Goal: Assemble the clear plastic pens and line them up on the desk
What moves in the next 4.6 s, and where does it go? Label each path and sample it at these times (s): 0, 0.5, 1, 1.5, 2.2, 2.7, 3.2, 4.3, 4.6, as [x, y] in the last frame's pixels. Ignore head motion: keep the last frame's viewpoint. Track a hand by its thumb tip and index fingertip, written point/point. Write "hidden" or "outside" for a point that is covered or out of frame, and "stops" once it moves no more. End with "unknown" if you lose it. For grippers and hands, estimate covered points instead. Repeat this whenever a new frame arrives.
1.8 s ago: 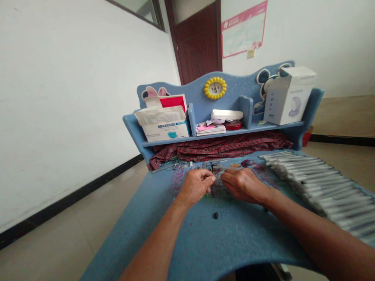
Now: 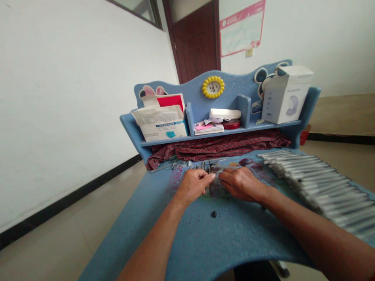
left hand: [215, 176]/[211, 185] [215, 176]/[210, 187] [214, 180]/[212, 183] [215, 180]/[212, 185] [214, 180]/[213, 185] [214, 181]/[212, 186] [215, 181]/[213, 186] [214, 179]/[213, 179] [193, 182]/[190, 187]
right hand: [224, 181]/[225, 184] [224, 181]/[224, 184] [223, 181]/[225, 184] [224, 182]/[224, 184] [224, 182]/[225, 184] [224, 183]/[225, 184] [224, 183]/[225, 184] [224, 179]/[226, 183] [223, 174]/[224, 174]

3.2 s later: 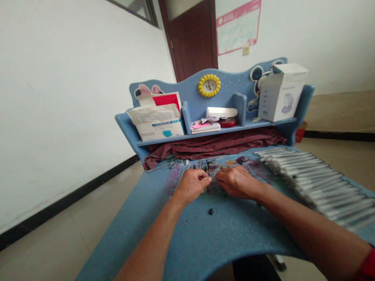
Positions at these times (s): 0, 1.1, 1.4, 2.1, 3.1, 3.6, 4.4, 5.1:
clear plastic pen: [214, 176] [214, 174] [219, 169] [221, 172] [220, 167] [220, 167] [223, 164] [223, 165]
clear pen cap: hidden hidden hidden hidden [207, 183] [209, 180] [213, 174] [214, 174]
left hand: [211, 180]/[209, 185] [210, 177]/[209, 177] [189, 181]/[187, 186] [189, 198]/[189, 197] [209, 190]/[205, 187] [211, 188]/[206, 185] [212, 179]/[209, 183] [215, 181]/[211, 185]
right hand: [221, 181]/[221, 182] [220, 177]/[222, 181] [219, 172]/[221, 172] [219, 163]/[223, 165] [224, 159]/[227, 157] [222, 162]/[225, 159] [222, 158]/[224, 160] [222, 161]/[224, 162]

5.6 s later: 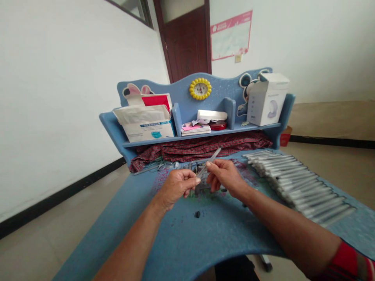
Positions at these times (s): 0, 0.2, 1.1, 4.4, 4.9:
clear plastic pen: [209, 163] [206, 163] [291, 177] hidden hidden
left hand: [201, 180]/[198, 185] [198, 179]/[194, 184] [206, 186]/[199, 195] [210, 201]/[201, 207] [210, 203]/[201, 208]
right hand: [206, 163]/[209, 174] [205, 178]/[201, 175] [298, 181]/[291, 183] unknown

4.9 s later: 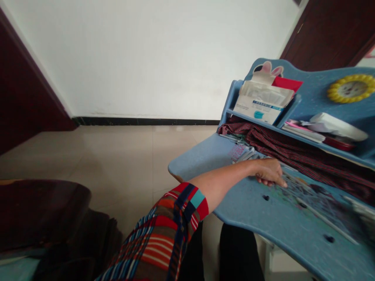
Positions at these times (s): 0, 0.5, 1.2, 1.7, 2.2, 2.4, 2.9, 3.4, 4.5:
clear pen barrel: [328, 222] [328, 222] [328, 222] [298, 193] [299, 180] [304, 176] [308, 176] [303, 174] [303, 170]
left hand: [289, 189]/[276, 186] [279, 175]/[269, 174] [271, 169]/[264, 170] [275, 183]/[269, 181] [279, 178]/[277, 177] [277, 178]/[273, 178] [265, 163]/[260, 164] [268, 171]/[261, 170] [270, 160]/[266, 161]

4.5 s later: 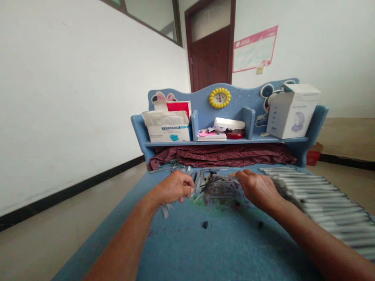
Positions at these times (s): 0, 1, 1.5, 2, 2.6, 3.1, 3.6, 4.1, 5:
clear pen barrel: [229, 178] [227, 180] [225, 185] [225, 185] [225, 187] [223, 191] [223, 191] [228, 181] [222, 187]
thin pen refill: [201, 186] [207, 186] [207, 189] [207, 189] [207, 190] [215, 193] hidden hidden hidden
small black pen tip: [205, 224] [205, 224] [205, 224] [205, 224] [205, 224] [205, 224] [205, 224] [208, 211] [212, 188]
left hand: [193, 193]/[191, 195] [194, 194]/[192, 197] [192, 194]/[190, 196] [191, 193]/[190, 195] [192, 194]/[191, 196] [212, 194]/[207, 196] [221, 190]/[213, 197] [208, 234]/[204, 227] [215, 192]/[213, 189]
right hand: [241, 179]/[239, 181] [242, 183]/[233, 179] [239, 187]/[236, 191] [237, 188]/[236, 192] [237, 188]/[236, 192] [232, 193]/[231, 198] [231, 193]/[225, 195] [236, 184]/[231, 184] [235, 192]/[229, 193]

